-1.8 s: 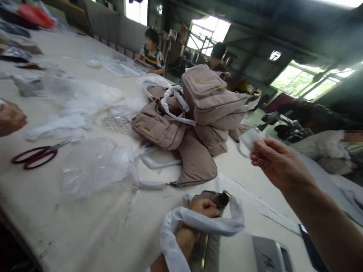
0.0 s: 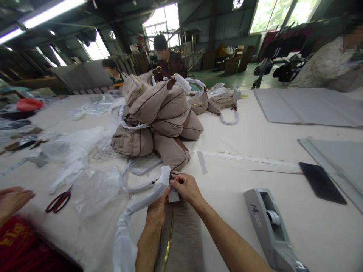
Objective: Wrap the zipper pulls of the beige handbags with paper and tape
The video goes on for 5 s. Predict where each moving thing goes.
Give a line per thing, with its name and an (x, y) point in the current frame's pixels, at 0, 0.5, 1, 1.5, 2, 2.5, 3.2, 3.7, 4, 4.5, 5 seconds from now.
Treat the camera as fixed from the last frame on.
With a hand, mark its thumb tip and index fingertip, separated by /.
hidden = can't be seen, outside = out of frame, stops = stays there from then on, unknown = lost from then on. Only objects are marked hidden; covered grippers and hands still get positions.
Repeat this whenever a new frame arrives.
beige handbag with white-wrapped strap: (180, 236) (177, 224) (175, 218) (175, 213) (173, 212) (181, 193) (177, 219) (178, 221) (180, 222) stops
small piece of white wrapping paper: (174, 194) (171, 188) (168, 183) (165, 182) (164, 182) (167, 188) (171, 187) (172, 190) (176, 189) (176, 189) (174, 190)
left hand: (170, 187)/(167, 183) (161, 182)/(159, 182) (169, 179)/(169, 179) (169, 179)/(169, 180) (168, 180)/(169, 183) (174, 183)/(174, 187) (175, 185)/(176, 187) (171, 184)/(175, 188) (176, 186)/(175, 187) (181, 190)/(178, 190) (176, 190)/(176, 185)
right hand: (172, 182)/(174, 189) (166, 184)/(161, 163) (170, 177)/(171, 179) (168, 177)/(171, 178) (169, 180)/(169, 182) (176, 193)/(174, 192) (177, 185)/(176, 186) (180, 189)/(178, 190) (181, 189)/(179, 190) (180, 189)/(175, 184) (178, 188)/(174, 185)

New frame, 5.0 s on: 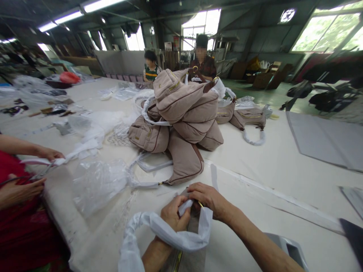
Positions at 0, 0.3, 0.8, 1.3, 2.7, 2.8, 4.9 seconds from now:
beige handbag with white-wrapped strap: (187, 255) (187, 257) (187, 253) (186, 246) (183, 248) (185, 250) hidden
small piece of white wrapping paper: (185, 207) (186, 205) (185, 207) (181, 200) (182, 199) (183, 201) hidden
left hand: (187, 207)/(188, 201) (186, 207)/(187, 201) (190, 208)/(188, 205) (185, 203)/(181, 197) (186, 198)/(185, 199) (187, 199)/(186, 199) unknown
right hand: (191, 206)/(186, 201) (192, 206)/(187, 202) (191, 208)/(189, 204) (196, 203)/(193, 183) (190, 200)/(187, 200) (192, 205)/(188, 203) outside

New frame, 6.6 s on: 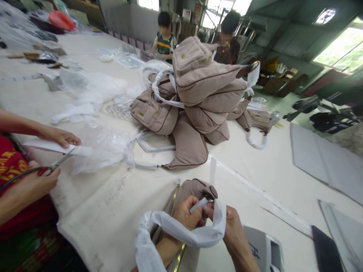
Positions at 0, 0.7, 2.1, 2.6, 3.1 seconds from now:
beige handbag with white-wrapped strap: (184, 233) (185, 230) (182, 219) stops
right hand: (204, 209)/(211, 218) (205, 207)/(205, 213) (201, 204)/(204, 208) unknown

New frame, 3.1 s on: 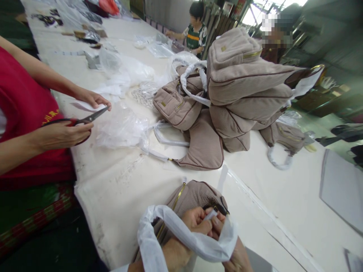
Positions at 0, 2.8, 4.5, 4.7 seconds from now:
beige handbag with white-wrapped strap: (187, 221) hidden hidden (174, 216)
small piece of white wrapping paper: (210, 216) hidden hidden (199, 200)
right hand: (212, 215)/(207, 215) outside unknown

